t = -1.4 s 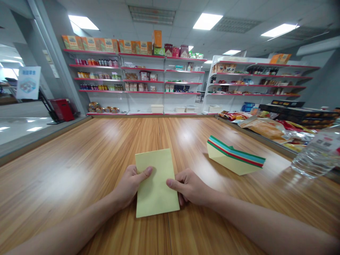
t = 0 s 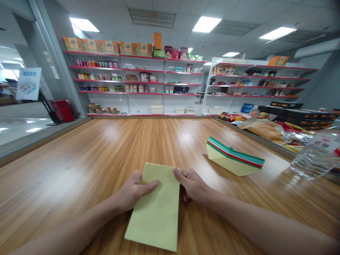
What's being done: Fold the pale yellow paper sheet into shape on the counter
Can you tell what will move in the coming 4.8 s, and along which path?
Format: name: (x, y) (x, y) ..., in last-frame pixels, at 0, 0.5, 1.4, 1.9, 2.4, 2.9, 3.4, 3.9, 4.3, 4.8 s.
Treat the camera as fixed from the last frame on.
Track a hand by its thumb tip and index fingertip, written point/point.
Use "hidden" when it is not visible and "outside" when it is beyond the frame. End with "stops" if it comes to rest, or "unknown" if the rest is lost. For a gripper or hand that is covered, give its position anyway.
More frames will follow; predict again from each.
left hand: (160, 184)/(167, 184) (161, 184)/(167, 185) (162, 185)/(167, 186) (161, 183)/(167, 184) (160, 184)/(168, 186) (161, 187)/(169, 191) (158, 185)/(165, 186) (159, 184)/(167, 185) (161, 185)/(167, 190) (163, 188)/(168, 194)
right hand: (174, 170)/(175, 193) (176, 166)/(180, 191) (175, 168)/(182, 186) (177, 166)/(182, 186) (177, 170)/(184, 185) (178, 171)/(193, 188) (181, 163)/(182, 190) (177, 167)/(182, 192) (180, 169)/(194, 187) (182, 169)/(195, 187)

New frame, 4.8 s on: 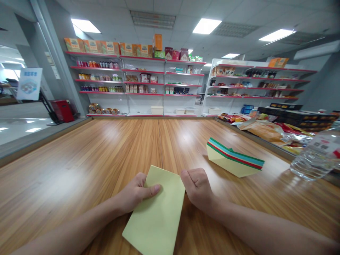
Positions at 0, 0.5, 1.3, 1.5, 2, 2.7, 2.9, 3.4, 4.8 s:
folded pale yellow paper sheet: (158, 209) (157, 203) (156, 202) (156, 198) (157, 196) (156, 191) (157, 191) (154, 183) (149, 176)
left hand: (163, 188)/(168, 194) (160, 181)/(166, 183) (158, 179)/(165, 184) (158, 177)/(165, 182) (157, 176)/(164, 181) (156, 173)/(162, 178) (156, 172)/(161, 178) (152, 167)/(157, 170) (146, 164)/(150, 166)
right hand: (182, 170)/(195, 187) (175, 171)/(178, 193) (170, 179)/(178, 202) (169, 181)/(176, 200) (168, 182)/(181, 200) (167, 186)/(183, 202) (167, 186)/(183, 201) (170, 189)/(180, 203) (168, 185)/(179, 194)

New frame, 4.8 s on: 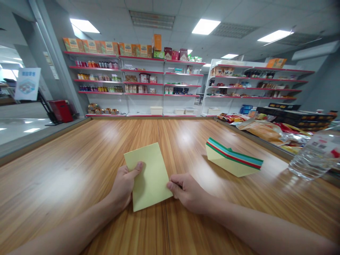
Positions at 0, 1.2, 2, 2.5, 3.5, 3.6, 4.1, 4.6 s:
folded pale yellow paper sheet: (148, 176) (153, 172) (156, 182) (157, 185) (158, 196) (156, 204) (154, 209) (159, 165)
left hand: (145, 164)/(148, 166) (149, 165)/(155, 164) (155, 171)/(159, 174) (155, 174)/(160, 174) (158, 182)/(164, 182) (159, 186)/(165, 186) (158, 191)/(163, 195) (151, 166)/(151, 160)
right hand: (167, 185)/(178, 194) (173, 174)/(172, 184) (169, 178)/(169, 188) (170, 175)/(175, 190) (173, 171)/(176, 189) (172, 170)/(170, 176) (170, 174)/(176, 187) (173, 165)/(174, 175)

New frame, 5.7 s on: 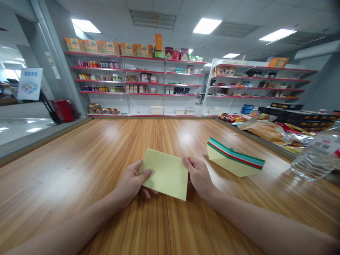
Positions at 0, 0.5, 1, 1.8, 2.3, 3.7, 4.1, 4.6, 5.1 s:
folded pale yellow paper sheet: (165, 174) (155, 178) (154, 206) (157, 196) (154, 206) (149, 214) (147, 220) (160, 187) (166, 204)
left hand: (156, 170)/(156, 167) (148, 160)/(149, 161) (157, 169)/(156, 178) (160, 178)/(163, 177) (156, 170)/(148, 193) (158, 171)/(151, 189) (158, 171)/(149, 186) (157, 171)/(158, 170) (157, 169)/(161, 177)
right hand: (184, 158)/(181, 167) (170, 186)/(178, 197) (170, 175)/(174, 194) (173, 169)/(176, 181) (172, 176)/(177, 190) (170, 189)/(182, 198) (168, 195)/(180, 203) (170, 172)/(166, 166) (167, 180)/(163, 189)

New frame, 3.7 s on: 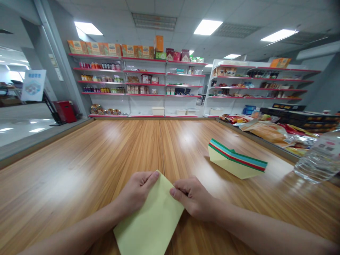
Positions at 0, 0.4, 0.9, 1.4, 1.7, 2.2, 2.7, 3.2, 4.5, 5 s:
folded pale yellow paper sheet: (151, 216) (149, 223) (162, 189) (167, 206) (158, 214) (163, 218) (170, 220) (174, 201) (177, 168) (175, 166)
left hand: (159, 173)/(153, 191) (160, 173)/(151, 189) (159, 173)/(160, 172) (159, 171)/(163, 179) (151, 162)/(156, 180) (160, 170)/(159, 194) (164, 179)/(163, 187) (167, 181)/(172, 181) (177, 198)/(173, 221) (169, 189)/(168, 214)
right hand: (171, 191)/(183, 201) (169, 197)/(182, 205) (172, 175)/(168, 168) (169, 182)/(165, 191) (164, 195)/(161, 214) (181, 163)/(171, 177) (171, 174)/(169, 186) (176, 166)/(172, 177) (186, 160)/(181, 168) (183, 163)/(179, 166)

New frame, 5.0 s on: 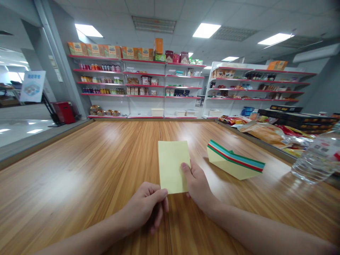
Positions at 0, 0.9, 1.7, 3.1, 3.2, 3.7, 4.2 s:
folded pale yellow paper sheet: (175, 166) (161, 192) (168, 175) (172, 169) (171, 171) (164, 180) (162, 193)
left hand: (169, 189)/(167, 214) (147, 164)/(148, 185) (168, 186)/(165, 226) (171, 185)/(175, 232) (170, 185)/(172, 233) (158, 170)/(152, 194) (142, 159)/(143, 181)
right hand: (183, 164)/(179, 167) (167, 183)/(164, 182) (178, 168)/(172, 167) (181, 166)/(175, 161) (179, 166)/(173, 162) (173, 176)/(165, 169) (171, 183)/(163, 177)

